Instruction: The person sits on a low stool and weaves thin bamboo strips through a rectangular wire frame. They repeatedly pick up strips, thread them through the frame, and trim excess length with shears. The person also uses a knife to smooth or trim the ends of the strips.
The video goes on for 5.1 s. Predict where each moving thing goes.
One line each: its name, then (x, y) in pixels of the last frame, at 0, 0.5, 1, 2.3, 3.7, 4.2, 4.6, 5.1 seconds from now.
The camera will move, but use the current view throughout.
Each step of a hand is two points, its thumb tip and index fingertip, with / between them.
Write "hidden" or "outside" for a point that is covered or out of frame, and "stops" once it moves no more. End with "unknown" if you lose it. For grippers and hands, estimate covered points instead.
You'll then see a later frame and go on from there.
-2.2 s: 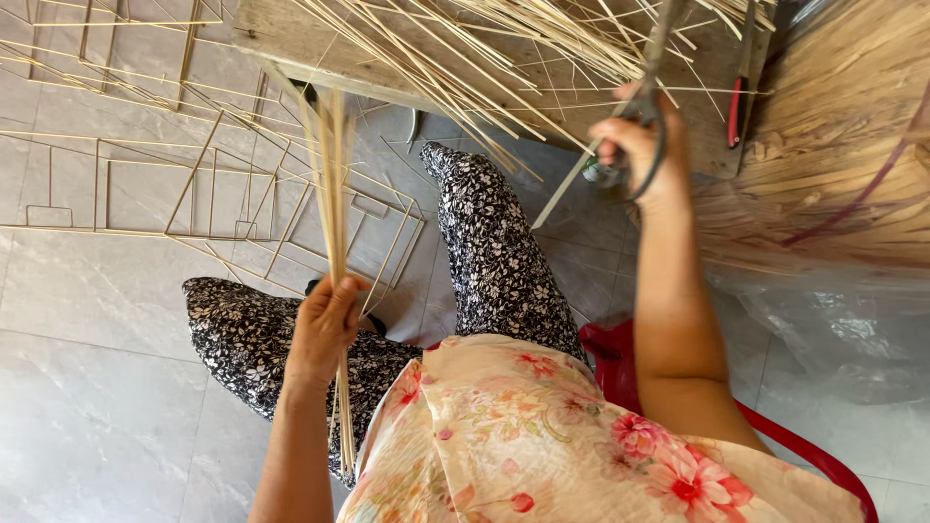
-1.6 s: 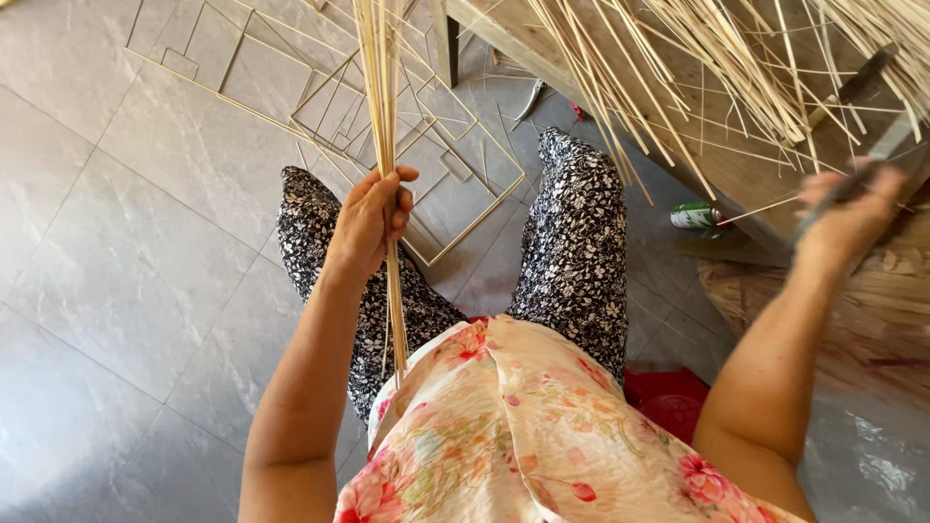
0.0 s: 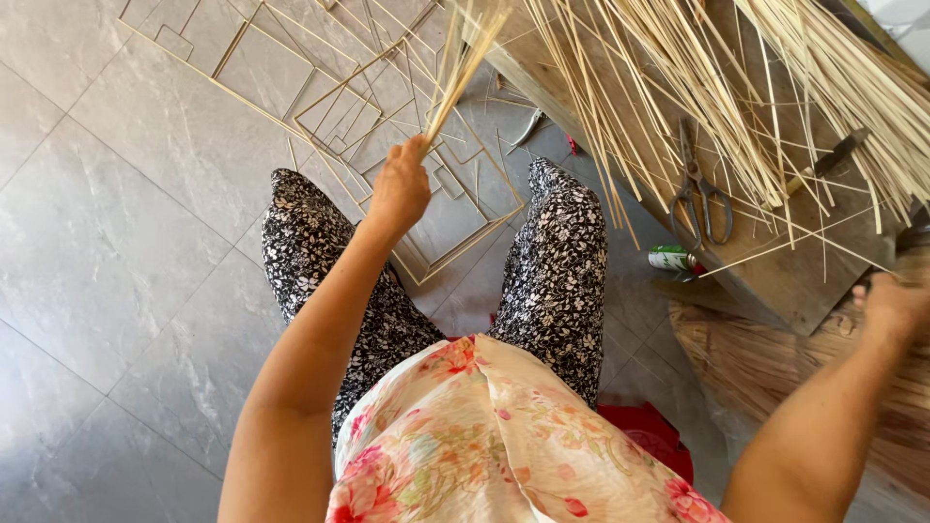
bundle of bamboo strips: (448, 99) (438, 134) (449, 152) (456, 161) stops
knife with red and black handle: hidden hidden hidden (517, 213) (563, 174) (560, 180) (547, 187) (536, 191)
left hand: (420, 169)/(420, 141) (417, 176)/(412, 159) (423, 191)/(416, 189) (399, 196)/(396, 198) (394, 176)/(394, 168) (409, 177)/(401, 174) (426, 182)/(419, 185) (421, 183)/(427, 175)

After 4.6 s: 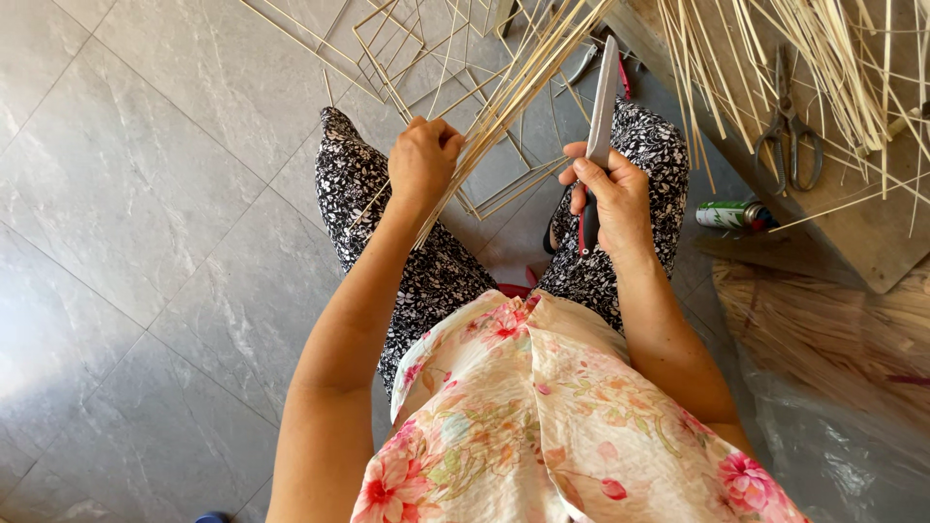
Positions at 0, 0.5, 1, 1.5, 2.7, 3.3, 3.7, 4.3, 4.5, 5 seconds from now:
knife with red and black handle: (599, 148) (585, 153) (572, 160) (645, 114) (691, 141) (632, 148) (622, 152) (614, 154) stops
single thin bamboo strip: hidden hidden hidden (566, 166) (436, 126) (439, 109) stops
left hand: (460, 138)/(451, 142) (455, 139)/(462, 130) (451, 149)/(460, 152) (500, 221)/(508, 221) (392, 177)/(386, 176) (474, 142)/(462, 146) (457, 145)/(450, 150) (429, 121)/(427, 124) (431, 118)/(427, 116) (487, 134)/(481, 135)
right hand: (578, 161)/(568, 152) (566, 165)/(557, 155) (549, 170)/(537, 165) (610, 113)/(607, 116) (667, 138)/(663, 126) (607, 152)/(597, 140) (597, 154)/(589, 143) (589, 157)/(583, 146) (588, 157)/(580, 148) (583, 161)/(575, 150)

